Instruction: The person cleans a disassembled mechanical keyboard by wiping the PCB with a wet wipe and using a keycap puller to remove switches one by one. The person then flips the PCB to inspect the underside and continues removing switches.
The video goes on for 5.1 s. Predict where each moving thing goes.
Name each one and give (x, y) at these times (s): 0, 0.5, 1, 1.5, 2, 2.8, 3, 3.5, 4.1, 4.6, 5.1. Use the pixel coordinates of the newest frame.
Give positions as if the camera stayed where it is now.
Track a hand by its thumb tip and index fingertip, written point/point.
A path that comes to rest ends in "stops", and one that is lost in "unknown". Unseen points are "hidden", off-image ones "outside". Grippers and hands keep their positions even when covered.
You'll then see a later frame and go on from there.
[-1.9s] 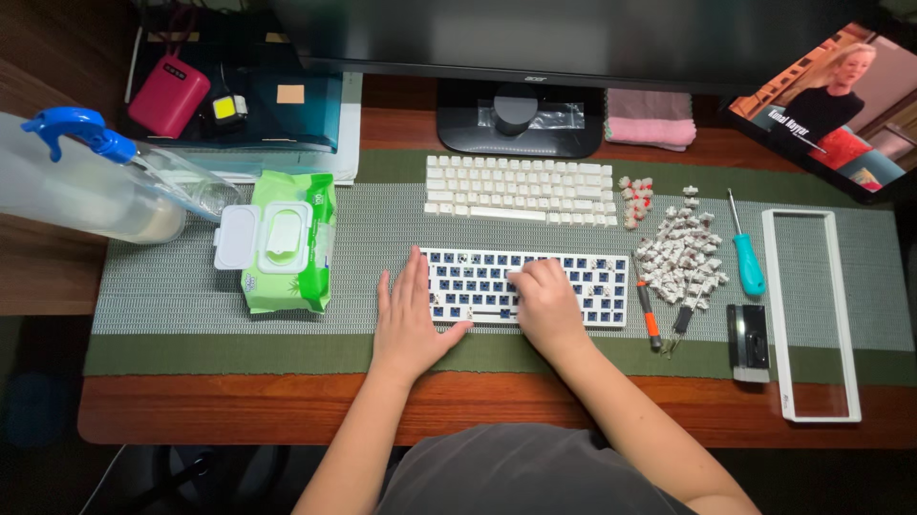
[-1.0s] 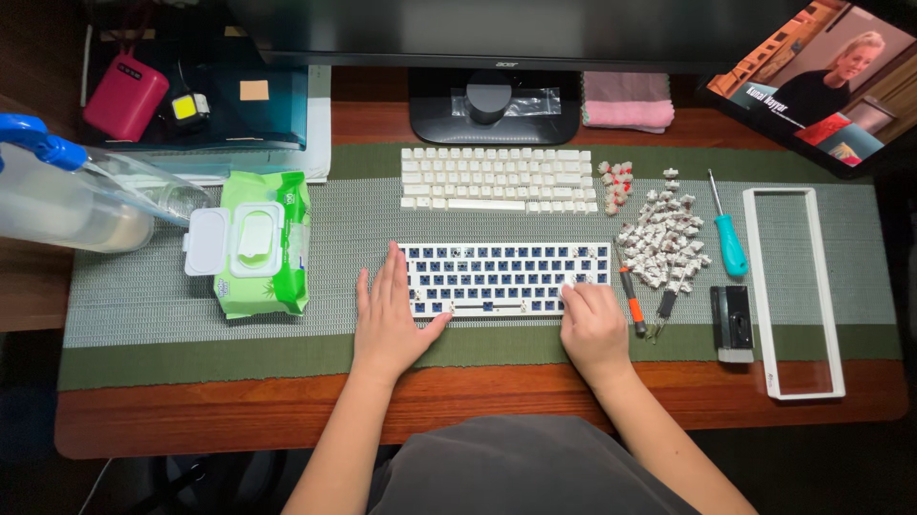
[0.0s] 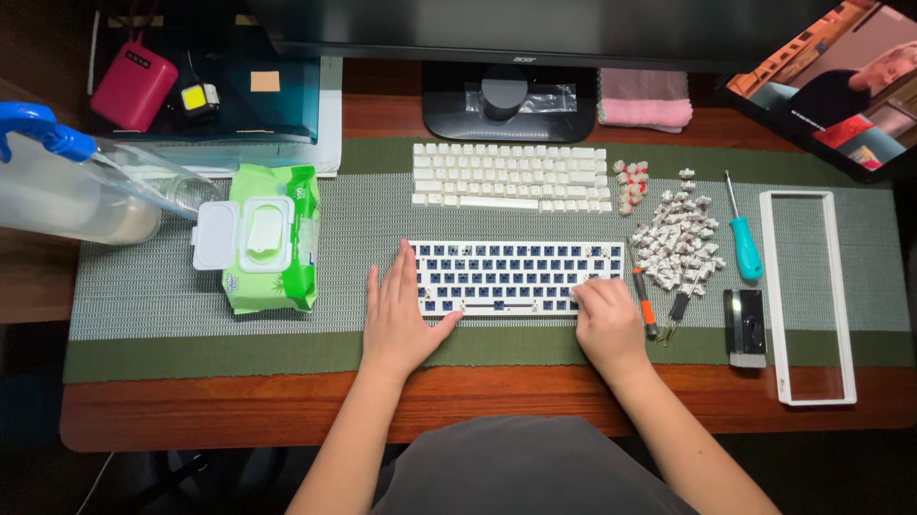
crumpled white wet wipe: (577, 288) (560, 290) (554, 291) (554, 297) (545, 332) (589, 341) (573, 332) (569, 336) (572, 353) (584, 372) (622, 314)
left hand: (459, 315)/(407, 246) (460, 315)/(408, 247) (460, 318)/(407, 250) (459, 315)/(406, 247) (461, 316)/(410, 246) (581, 346)/(574, 334) (560, 337)/(554, 330) (559, 339)/(560, 317) (550, 353)/(574, 344) (577, 366)/(578, 358) (525, 286)/(525, 263)
right hand: (579, 297)/(576, 290) (573, 300)/(560, 290) (572, 297)/(555, 291) (558, 297)/(557, 294) (550, 333)/(546, 328) (607, 334)/(588, 327) (596, 340)/(604, 311) (578, 348)/(570, 343) (576, 359)/(568, 349) (590, 367)/(583, 360) (607, 308)/(610, 299)

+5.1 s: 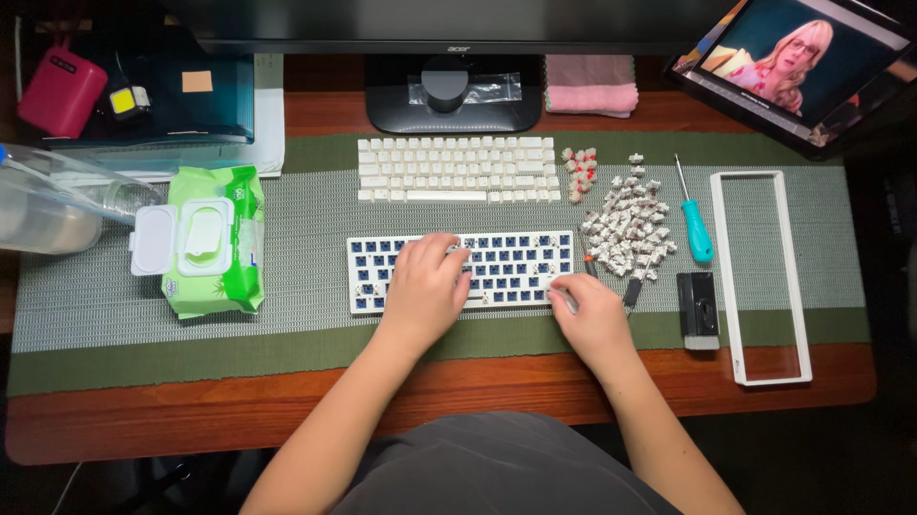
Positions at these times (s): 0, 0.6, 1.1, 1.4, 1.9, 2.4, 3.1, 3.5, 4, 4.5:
crumpled white wet wipe: (567, 299) (544, 269) (527, 285) hidden hidden hidden hidden hidden (562, 275) (559, 253)
left hand: (467, 276)/(466, 253) (479, 319)/(469, 232) stops
right hand: (553, 295)/(556, 285) (545, 283)/(543, 278) (525, 285)/(527, 277) (535, 299)/(525, 289) (532, 298)/(532, 292) (514, 318)/(505, 305) (546, 294)/(545, 289) (586, 270)/(584, 264) (568, 277)/(564, 274) (560, 260)/(560, 257)

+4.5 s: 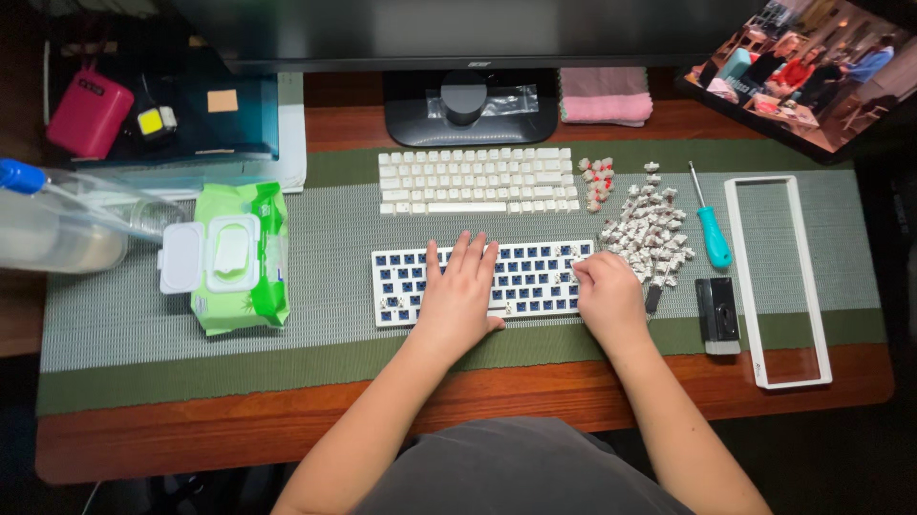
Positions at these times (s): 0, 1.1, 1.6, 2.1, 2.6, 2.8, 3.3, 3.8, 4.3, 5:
crumpled white wet wipe: (577, 263) hidden (583, 243) (583, 248) (584, 259) (587, 296) (573, 276) (559, 256) (559, 241) (568, 236)
right hand: (579, 270)/(579, 267) (584, 277)/(582, 274) (591, 245)/(589, 241) (596, 255)/(586, 248) (593, 261)/(589, 258) (596, 299)/(592, 295) (533, 321)/(530, 318) (565, 259)/(563, 255) (572, 251)/(563, 245) (588, 243)/(571, 241)

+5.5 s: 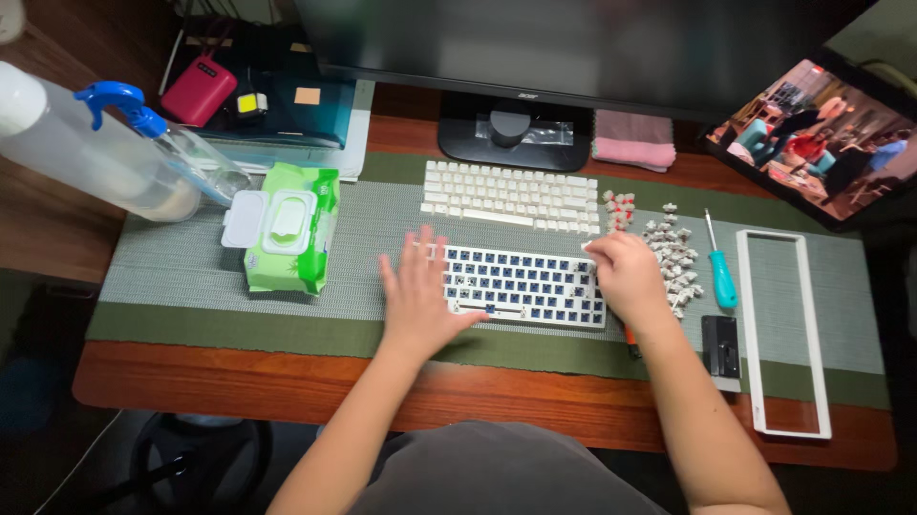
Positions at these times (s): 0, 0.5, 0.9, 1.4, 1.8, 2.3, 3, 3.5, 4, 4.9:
crumpled white wet wipe: (587, 248) (488, 251) (550, 248) (520, 255) (589, 296) (583, 329) (500, 329) (515, 341) (516, 349) (519, 353)
left hand: (487, 319)/(438, 237) (451, 313)/(397, 245) (450, 310)/(400, 245) (447, 312)/(399, 246) (448, 310)/(399, 246) (443, 313)/(394, 249) (491, 325)/(487, 295) (504, 339)/(501, 327) (501, 351)/(501, 341) (514, 357)/(524, 346)
right hand: (596, 255)/(589, 249) (502, 258)/(491, 254) (558, 252)/(556, 245) (531, 260)/(526, 253) (598, 289)/(589, 284) (592, 320)/(588, 312) (509, 342)/(499, 333) (522, 355)/(521, 350) (533, 354)/(523, 354) (524, 365)/(520, 359)

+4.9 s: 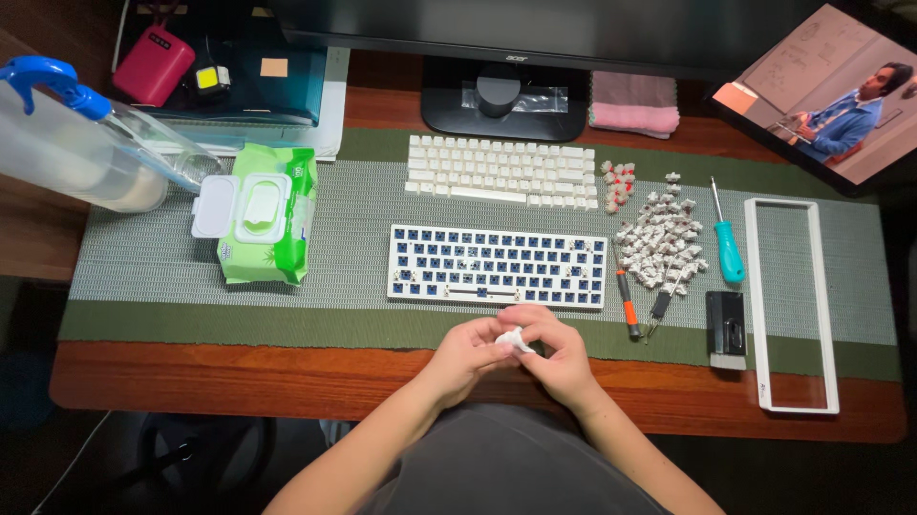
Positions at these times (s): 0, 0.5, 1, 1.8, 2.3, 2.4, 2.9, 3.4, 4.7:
crumpled white wet wipe: (514, 340) (515, 292) (508, 289) (510, 296) (500, 297) (486, 298) (519, 302) (546, 319) (515, 314)
left hand: (509, 345)/(519, 332) (413, 277)/(400, 251) (420, 277)/(406, 251) (414, 277)/(393, 239) stops
right hand: (519, 353)/(515, 347) (521, 306)/(513, 291) (517, 303)/(508, 293) (521, 312)/(509, 298) (510, 312)/(498, 301) (495, 310)/(483, 300) (528, 316)/(519, 305) (548, 320)/(541, 324) (519, 321)/(513, 306)

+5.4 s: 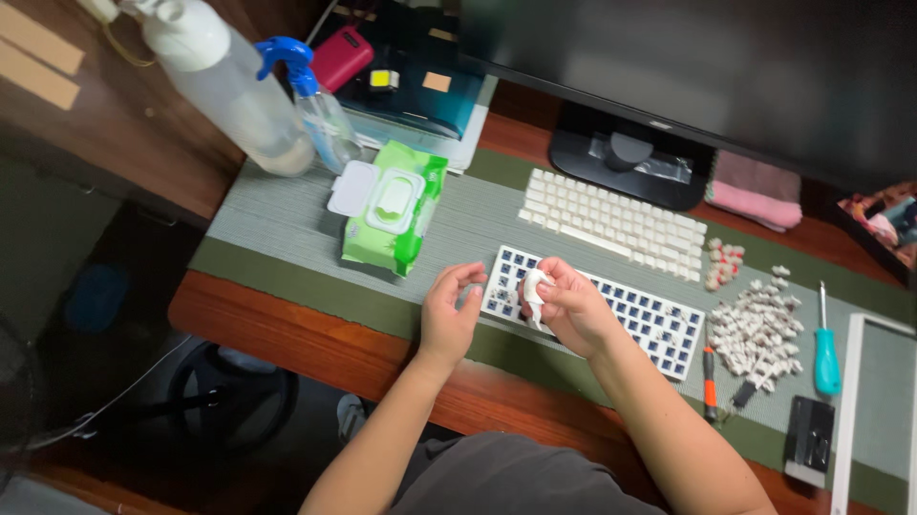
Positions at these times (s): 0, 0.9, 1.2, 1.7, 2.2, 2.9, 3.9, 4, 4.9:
crumpled white wet wipe: (534, 295) (457, 255) stops
small orange and black screwdriver: (709, 383) (718, 385) (721, 385) (662, 396) (736, 398) (756, 367) (747, 342) (747, 343) (758, 337)
left hand: (477, 292)/(480, 268) (525, 327)/(534, 310) (565, 350)/(577, 339) (629, 393)/(637, 384) (628, 397)/(647, 344) (671, 394)/(698, 318) (668, 393)/(688, 320) stops
right hand: (542, 287)/(540, 276) (708, 378)/(710, 369) (722, 401)/(726, 387) (660, 418)/(683, 388) (720, 387)/(713, 382) (733, 360)/(752, 358) (719, 337)/(745, 339) (719, 337)/(743, 339) (732, 341)/(749, 325)

